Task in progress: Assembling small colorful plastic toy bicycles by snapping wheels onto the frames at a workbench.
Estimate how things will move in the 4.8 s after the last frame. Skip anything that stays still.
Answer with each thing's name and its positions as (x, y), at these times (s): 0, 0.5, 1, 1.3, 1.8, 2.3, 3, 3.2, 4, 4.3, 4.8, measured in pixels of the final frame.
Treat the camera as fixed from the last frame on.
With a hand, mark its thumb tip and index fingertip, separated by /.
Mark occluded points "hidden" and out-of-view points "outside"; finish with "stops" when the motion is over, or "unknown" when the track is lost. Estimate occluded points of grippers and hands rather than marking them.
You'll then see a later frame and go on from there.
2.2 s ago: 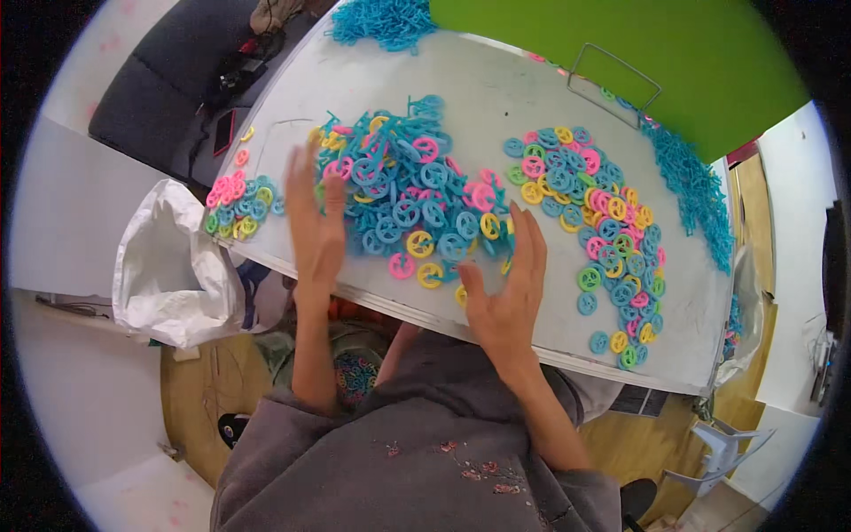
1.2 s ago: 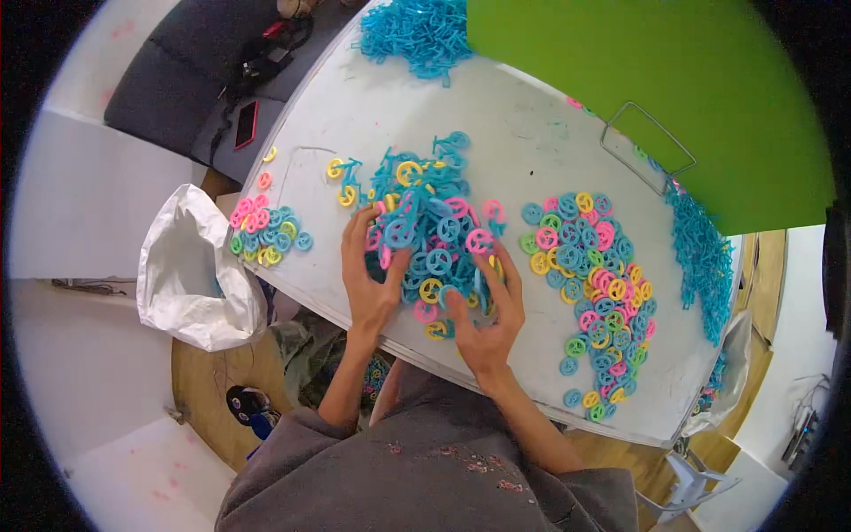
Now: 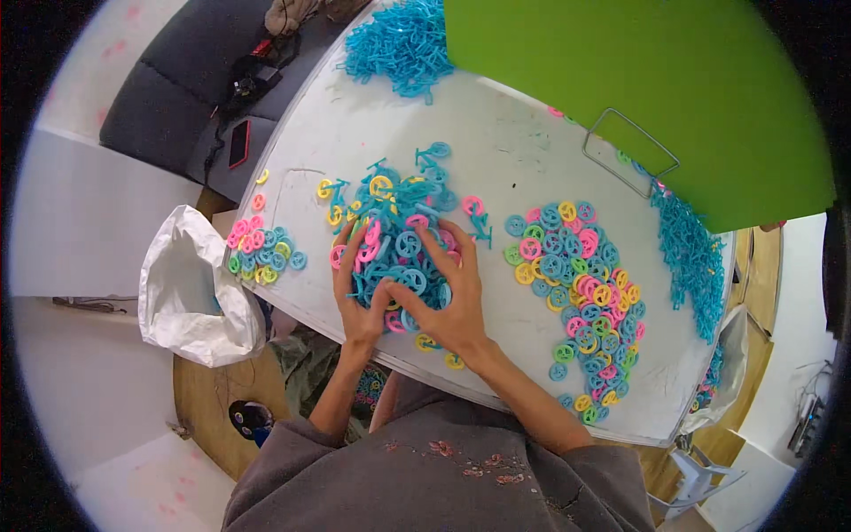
large bunch of toy bicycles: (396, 250) (400, 245) (719, 273) (762, 381) (712, 374) (712, 364) hidden hidden hidden hidden hidden
small bunch of toy bicycles: hidden hidden hidden hidden hidden hidden (412, 205) (396, 205) (388, 250) (395, 241) (405, 247)
left hand: (393, 280)/(362, 229) (380, 272)/(354, 218) (701, 266)/(692, 179) (765, 384)/(782, 355) (713, 365)/(727, 343) (687, 367)/(720, 347) (448, 346)/(413, 290) (434, 311)/(413, 268) (401, 265)/(361, 222) (393, 259)/(389, 235) (391, 265)/(390, 240)
right hand: (394, 290)/(422, 226) (398, 285)/(428, 219) (704, 318)/(759, 277) (761, 391)/(775, 386) (718, 385)/(721, 388) (710, 376)/(716, 374) (534, 355)/(558, 323) (424, 232)/(446, 180) (422, 234)/(426, 202) (395, 251)/(400, 234) (404, 248)/(406, 245)

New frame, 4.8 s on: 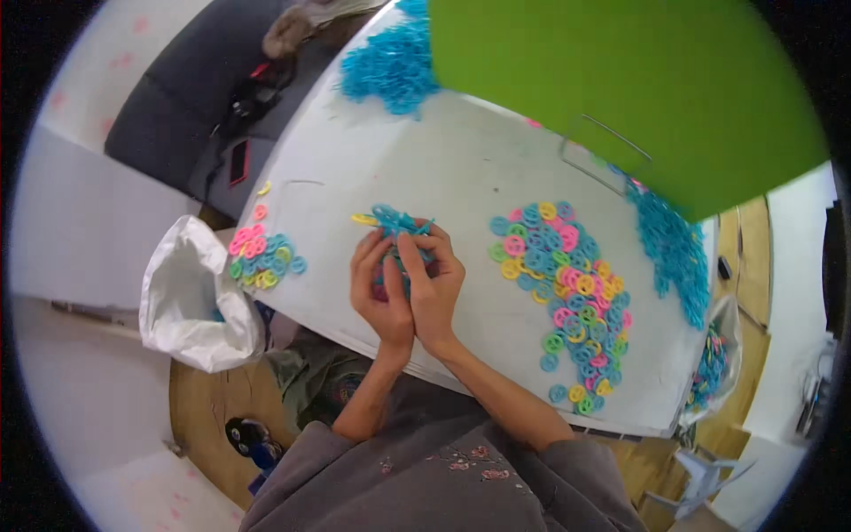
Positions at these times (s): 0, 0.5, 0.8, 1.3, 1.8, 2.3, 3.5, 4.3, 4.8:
small bunch of toy bicycles: (402, 242) (760, 344) (722, 369) (707, 379) hidden hidden hidden hidden hidden
pile of colorful plastic wheels: (569, 286) (569, 286) (569, 286) (569, 286) (569, 286) (570, 293) (560, 294) (558, 306) (558, 306)
left hand: (389, 261)/(388, 239) (753, 343)/(762, 336) (721, 375)/(724, 367) (670, 373)/(700, 360) (692, 387)/(701, 379) (590, 437)/(627, 416) (579, 271)/(589, 242) (644, 295)/(649, 285) (667, 264)/(672, 261)
right hand: (401, 244)/(402, 242) (758, 350)/(758, 334) (722, 370)/(719, 369) (695, 386)/(710, 385) (689, 392)/(703, 377) (692, 354)/(702, 342) (609, 302)/(621, 283) (689, 287)/(693, 282) (691, 263)/(691, 259)

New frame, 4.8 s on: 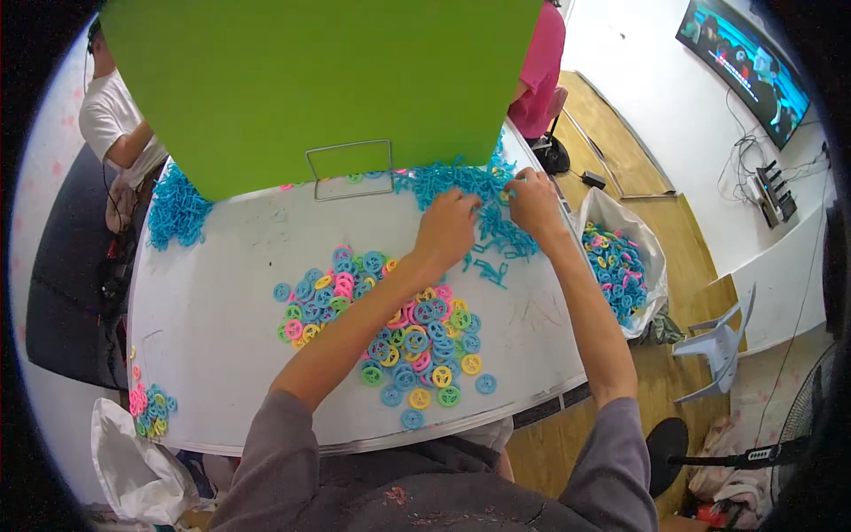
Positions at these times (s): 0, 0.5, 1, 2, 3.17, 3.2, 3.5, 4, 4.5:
left hand: (472, 218)/(477, 210) (492, 175)/(495, 167) (500, 177)/(500, 174) (483, 146)/(483, 132) (480, 253)/(490, 227) (481, 258)/(494, 230) (434, 293)/(459, 269) (396, 296)/(413, 279) (382, 301)/(396, 283)
right hand: (513, 197)/(510, 194) (513, 204)/(514, 200) (520, 203)/(519, 201) (530, 182)/(533, 176) (521, 224)/(531, 209) (510, 223)/(521, 209) (532, 167)/(531, 164) (505, 140)/(502, 141) (490, 152)/(489, 146)

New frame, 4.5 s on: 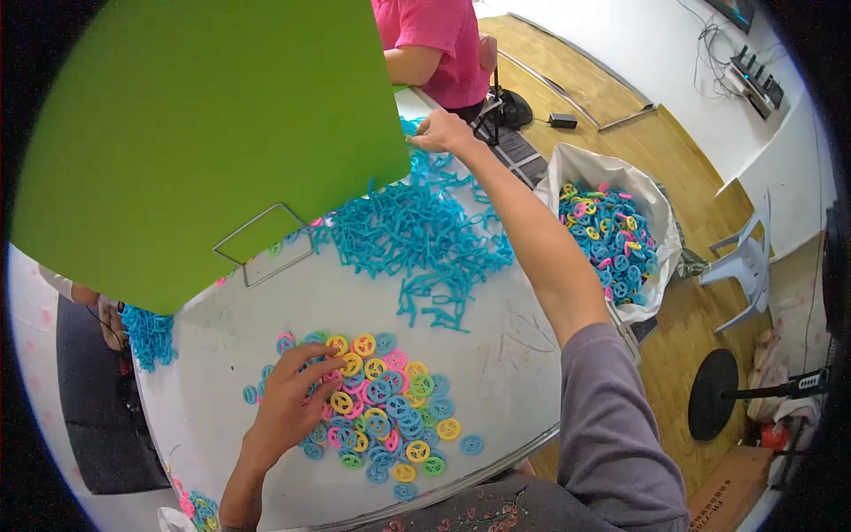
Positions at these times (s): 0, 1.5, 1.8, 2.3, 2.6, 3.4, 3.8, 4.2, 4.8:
yellow plastic wheel: (410, 138) (446, 150) (376, 365) hidden hidden hidden hidden hidden hidden
blue toy bicycle frame: hidden hidden (456, 296) (456, 296) (468, 315) (426, 409) (460, 408) (485, 411) (467, 442)
left hand: (336, 385)/(340, 365) (323, 415)/(324, 394) (338, 434)/(328, 412) (437, 488)/(426, 441) (426, 471)/(436, 444) (400, 440)/(384, 418) (390, 447)/(380, 434) (417, 443)/(406, 433) (396, 459)/(394, 453)
right hand: (421, 145)/(419, 138) (446, 151)/(452, 145) (393, 379)/(390, 366) (457, 361)/(452, 342) (477, 337)/(470, 327) (444, 431)/(441, 422) (438, 434)/(437, 419) (462, 430)/(465, 423) (440, 457)/(438, 451)

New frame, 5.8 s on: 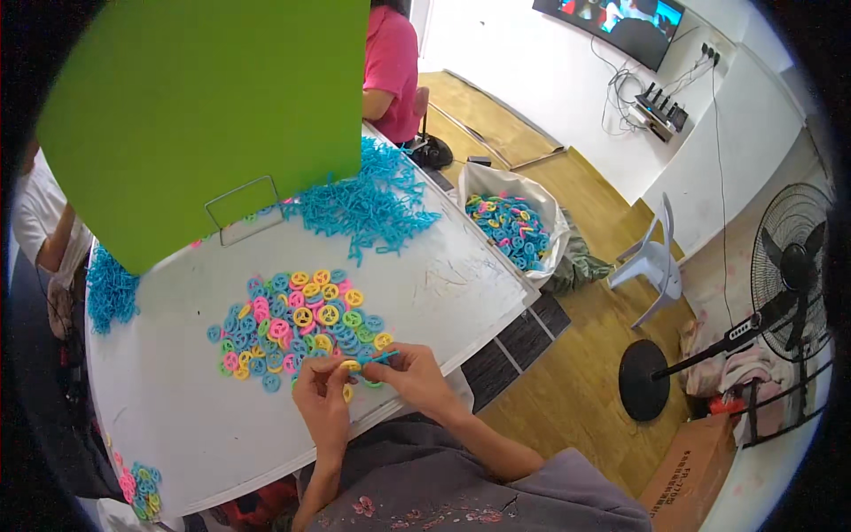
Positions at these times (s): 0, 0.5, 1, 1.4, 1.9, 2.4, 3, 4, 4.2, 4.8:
blue toy bicycle frame: (376, 358) (374, 355) (367, 344) (418, 327) (405, 335) (374, 351) (359, 362) (362, 361) (363, 358) (350, 371)
yellow plastic wheel: (350, 366) (344, 355) (335, 364) (418, 360) hidden hidden hidden hidden hidden hidden
yellow plastic wheel: hidden hidden (324, 318) (324, 318) (343, 330) (344, 356) (330, 360) (331, 356) (332, 355) (322, 366)
left hand: (341, 367)/(341, 365) (331, 359)/(331, 353) (343, 369)/(337, 361) (360, 348)/(346, 330) (341, 328)/(335, 325) (342, 353)/(342, 353) (334, 359)/(328, 357) (322, 352)/(322, 343) (325, 354)/(326, 345) (314, 361)/(322, 359)
right hand: (367, 369)/(364, 363) (359, 353)/(356, 356) (364, 362)/(363, 352) (417, 328)/(407, 325) (388, 336)/(385, 338) (367, 359)/(363, 338) (356, 364)/(352, 346) (352, 357)/(358, 353) (356, 356)/(360, 348) (342, 375)/(339, 357)

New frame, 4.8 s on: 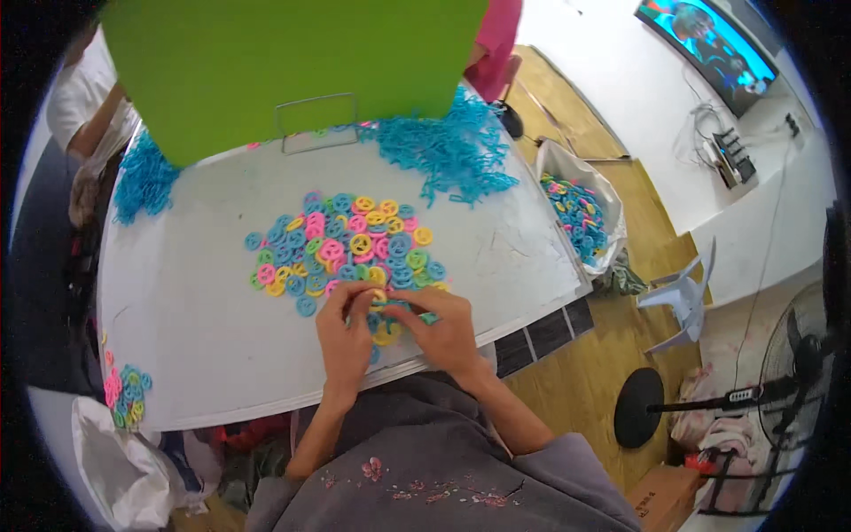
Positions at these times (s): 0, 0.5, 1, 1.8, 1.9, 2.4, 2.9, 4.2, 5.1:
blue toy bicycle frame: (402, 310) (365, 303) (225, 322) (218, 320) stops
yellow plastic wheel: hidden (372, 330) (239, 336) stops
yellow plastic wheel: (376, 297) (342, 299) (206, 329) stops
blue toy bicycle frame: hidden hidden hidden (436, 234) (418, 265) (398, 308) (385, 288) (378, 305) (387, 306)
blue plastic wheel: hidden hidden hidden hidden hidden hidden (331, 289) (343, 302) (341, 294)
left hand: (369, 289)/(376, 290) (343, 301)/(348, 287) (212, 321)/(208, 315) (380, 268)/(368, 237) (398, 281)/(393, 256) (378, 329)/(377, 307) (326, 293)/(314, 286) (334, 302)/(336, 289) (327, 300)/(329, 296)
right hand: (392, 312)/(394, 292) (376, 309)/(373, 282) (470, 228)/(473, 216) (466, 240)/(448, 234) (446, 271)/(430, 266) (402, 321)/(398, 305) (377, 294)/(377, 285) (369, 309)/(363, 296) (364, 308)/(366, 297)

